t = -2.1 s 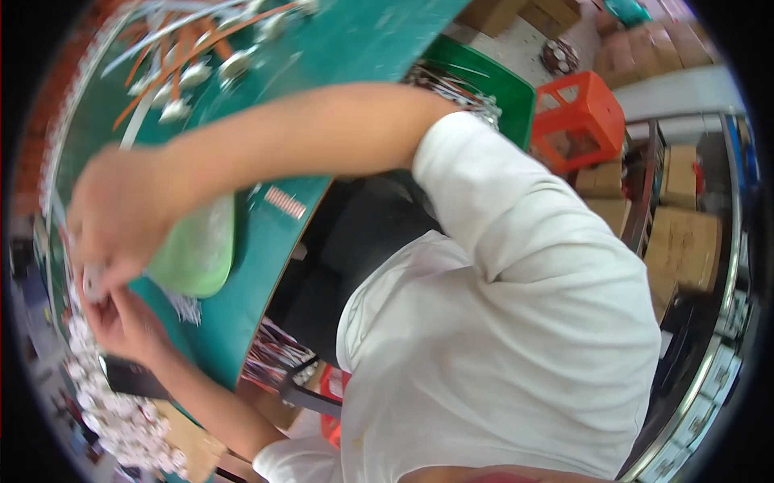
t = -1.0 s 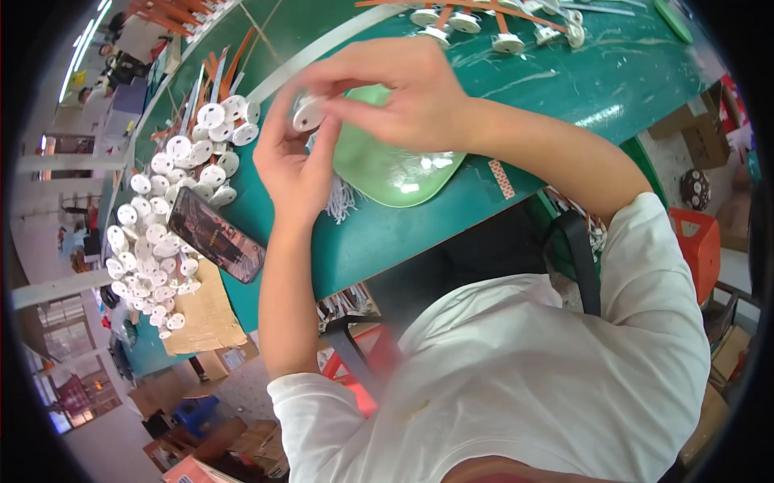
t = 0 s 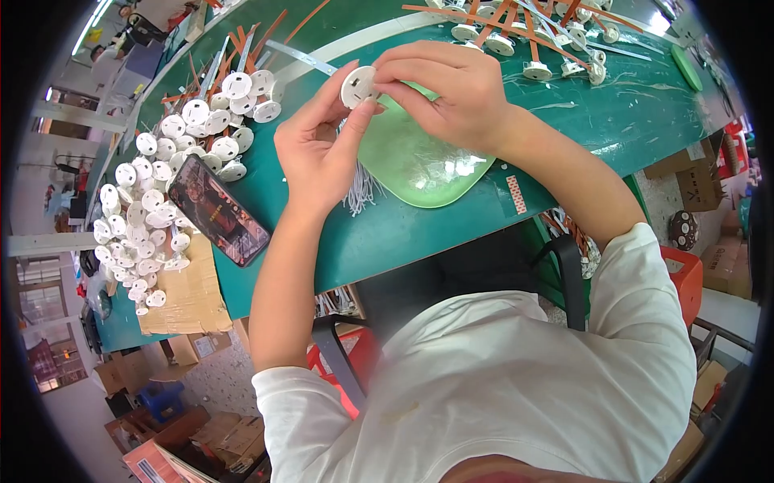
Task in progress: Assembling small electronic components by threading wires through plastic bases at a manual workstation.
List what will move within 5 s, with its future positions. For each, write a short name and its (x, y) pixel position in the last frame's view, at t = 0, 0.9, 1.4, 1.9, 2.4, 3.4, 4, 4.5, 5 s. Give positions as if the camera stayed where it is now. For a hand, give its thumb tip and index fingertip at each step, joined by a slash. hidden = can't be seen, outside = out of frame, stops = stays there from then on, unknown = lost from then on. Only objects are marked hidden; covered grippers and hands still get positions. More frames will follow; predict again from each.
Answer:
LED strip with round white base: (357, 86) (352, 81) (359, 84) (365, 86) (373, 90) (354, 105) (258, 118) (357, 98) (356, 105)
left hand: (370, 102)/(356, 61) (363, 97)/(344, 57) (366, 101)/(352, 63) (367, 100)/(359, 68) (380, 106)/(377, 72) (364, 120)/(364, 94) (294, 146)/(296, 122) (372, 98)/(369, 75) (385, 109)/(369, 80)
right hand: (387, 83)/(384, 75) (385, 84)/(384, 73) (396, 60)/(389, 51) (396, 64)/(389, 54) (398, 86)/(390, 69) (435, 152)/(419, 136) (440, 162)/(426, 146) (434, 153)/(430, 145) (397, 106)/(399, 97)

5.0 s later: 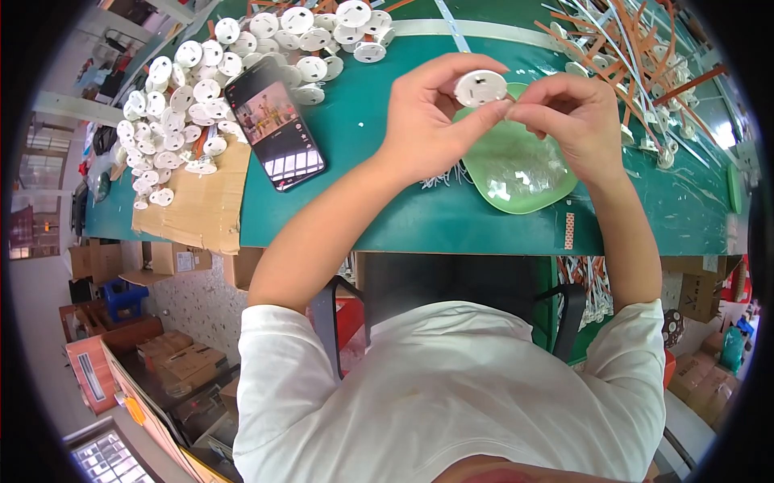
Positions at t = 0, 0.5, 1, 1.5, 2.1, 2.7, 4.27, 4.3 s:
LED strip with round white base: (480, 87) (466, 79) (464, 76) (498, 84) (506, 89) (501, 71) outside outside
small clear plastic tab: (509, 114) (500, 89) (502, 91) (531, 115) (508, 108) hidden hidden hidden
left hand: (505, 104)/(502, 72) (489, 96)/(486, 60) (492, 93)/(486, 63) (479, 81)/(513, 52) (500, 106)/(521, 64) (491, 91)/(509, 48) outside outside
right hand: (514, 106)/(518, 100) (509, 97)/(504, 90) (514, 98)/(506, 88) (542, 111)/(547, 101) (514, 117)/(525, 116) (510, 104)/(514, 91) (508, 86)/(509, 69) (512, 83)/(513, 68)

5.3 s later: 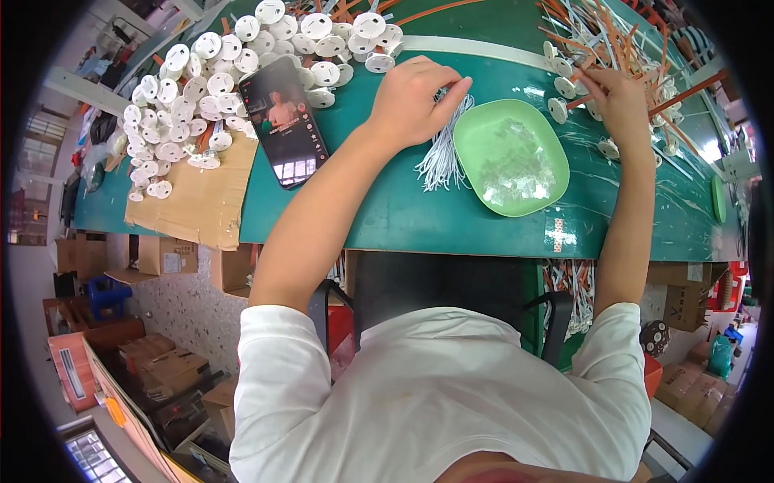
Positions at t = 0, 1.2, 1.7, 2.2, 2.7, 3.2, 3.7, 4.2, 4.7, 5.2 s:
LED strip with round white base: hidden hidden (518, 147) (498, 100) (506, 103) (514, 114) (500, 87) (505, 100) (501, 96) (496, 100)
left hand: (465, 84)/(457, 85) (489, 108)/(488, 99) (523, 180)/(528, 136) (477, 77)/(510, 64) (504, 105)/(518, 114) (500, 106)/(518, 123) (500, 97)/(513, 104) (506, 101)/(509, 112) (504, 102)/(507, 109) (492, 103)/(484, 65)
right hand: (585, 78)/(588, 64) (605, 67)/(603, 78) (580, 62)/(565, 73) (508, 122)/(521, 95) (515, 118)/(515, 95) (525, 116)/(519, 94) (530, 98)/(528, 75) (529, 108)/(531, 101) (518, 128)/(519, 108) (507, 168)/(503, 161)

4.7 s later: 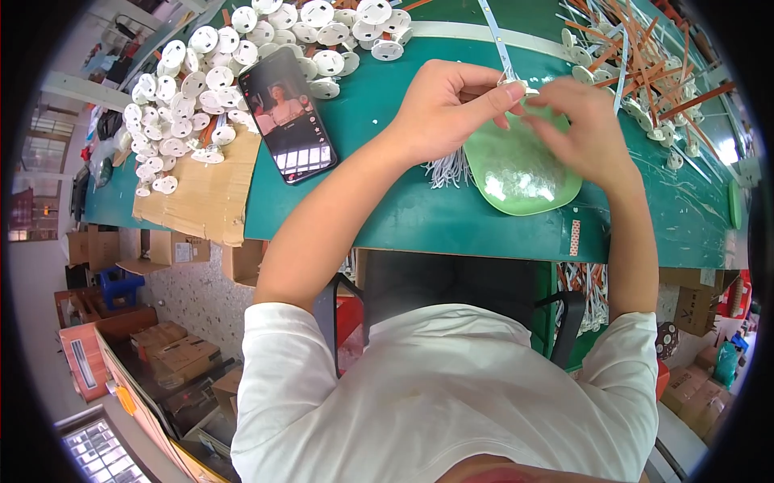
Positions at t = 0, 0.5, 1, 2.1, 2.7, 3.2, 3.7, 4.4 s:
LED strip with round white base: (516, 87) (511, 91) (504, 80) (477, 55) (507, 71) (493, 66) (494, 64) (537, 90)
small clear plastic tab: hidden hidden (522, 141) (511, 94) (521, 95) (519, 99) (520, 97) (566, 102)
left hand: (520, 94)/(523, 100) (507, 94)/(497, 52) (503, 92)/(519, 78) (502, 84)/(487, 38) (511, 101)/(512, 48) (505, 93)/(499, 43) (508, 94)/(502, 43) (519, 94)/(543, 63)
right hand: (535, 121)/(535, 99) (523, 164)/(518, 156) (532, 143)/(526, 130) (516, 106)/(517, 80) (533, 99)/(532, 86) (525, 103)/(525, 92) (526, 106)/(523, 92) (580, 105)/(583, 90)

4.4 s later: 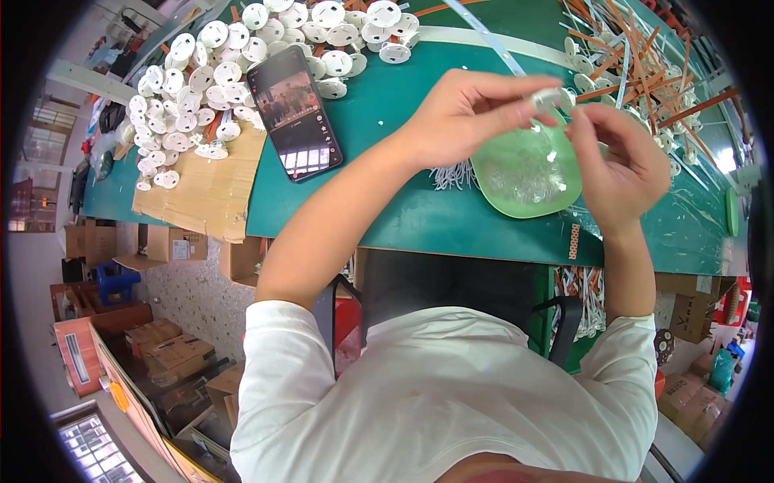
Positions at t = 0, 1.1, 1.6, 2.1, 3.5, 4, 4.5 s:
LED strip with round white base: (543, 98) (519, 97) outside outside hidden hidden hidden
LED strip with round white base: (619, 104) (619, 104) (619, 104) (619, 104) (618, 119) (548, 89) (545, 102)
left hand: (526, 101)/(549, 72) (517, 127)/(531, 72) (470, 9)/outside outside (519, 77)/(506, 78) (541, 113)/(553, 60) (532, 110)/(542, 85)
right hand: (583, 114)/(587, 99) (548, 119)/(554, 112) (540, 98)/(550, 76) (533, 95)/(536, 85) (623, 119)/(620, 102) (546, 89)/(541, 67) (541, 104)/(537, 82)

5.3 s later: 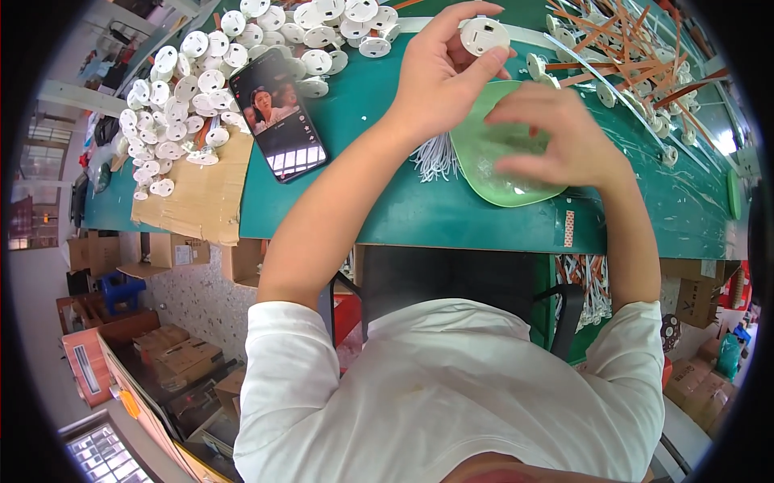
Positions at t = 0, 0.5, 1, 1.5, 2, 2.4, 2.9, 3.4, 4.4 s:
LED strip with round white base: (484, 36) (502, 56) (502, 64) (498, 51) (489, 44) (482, 38) (482, 39) (482, 41) (511, 50)
small clear plastic tab: hidden hidden hidden (527, 92) (520, 82) (520, 78) (527, 68) (526, 67) (555, 55)
left hand: (501, 54)/(498, 15) (523, 89)/(522, 43) (520, 90)/(518, 55) (523, 87)/(518, 39) (516, 77)/(508, 30) (512, 73)/(502, 27) (514, 71)/(501, 25) (505, 69)/(494, 28) (507, 53)/(513, 33)
right hand: (513, 143)/(505, 112) (508, 158)/(502, 150) (518, 126)/(517, 121) (531, 94)/(548, 81) (523, 90)/(532, 72) (533, 86)/(532, 70) (533, 75)/(528, 66) (528, 74)/(520, 66) (556, 60)/(549, 52)

